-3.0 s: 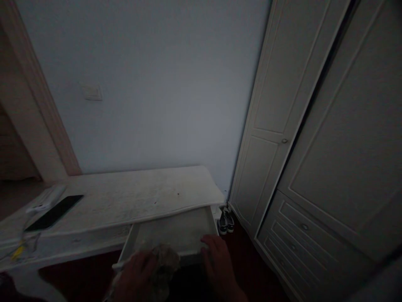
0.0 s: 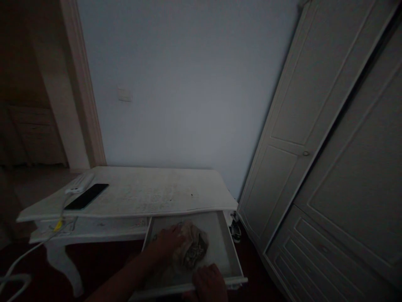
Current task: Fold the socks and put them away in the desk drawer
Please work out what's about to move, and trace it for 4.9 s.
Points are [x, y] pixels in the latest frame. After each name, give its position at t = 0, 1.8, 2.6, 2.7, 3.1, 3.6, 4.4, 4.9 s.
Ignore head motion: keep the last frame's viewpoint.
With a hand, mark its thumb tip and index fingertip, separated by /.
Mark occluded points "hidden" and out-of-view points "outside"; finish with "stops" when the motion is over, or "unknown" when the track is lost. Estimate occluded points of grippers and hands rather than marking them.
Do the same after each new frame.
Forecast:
beige patterned cloth: [187, 247] [186, 268] [193, 245] [191, 245] [179, 244] [170, 228] [182, 228] [159, 242]
left hand: [175, 257]/[188, 237] [181, 283]/[185, 273] [189, 256]/[197, 242] unknown
right hand: [183, 299]/[194, 281] [179, 301]/[193, 283] [181, 296]/[192, 284] [186, 281]/[194, 273] [162, 281]/[168, 246] [163, 230]/[166, 218] [184, 213]/[191, 208] [153, 237]/[154, 229]

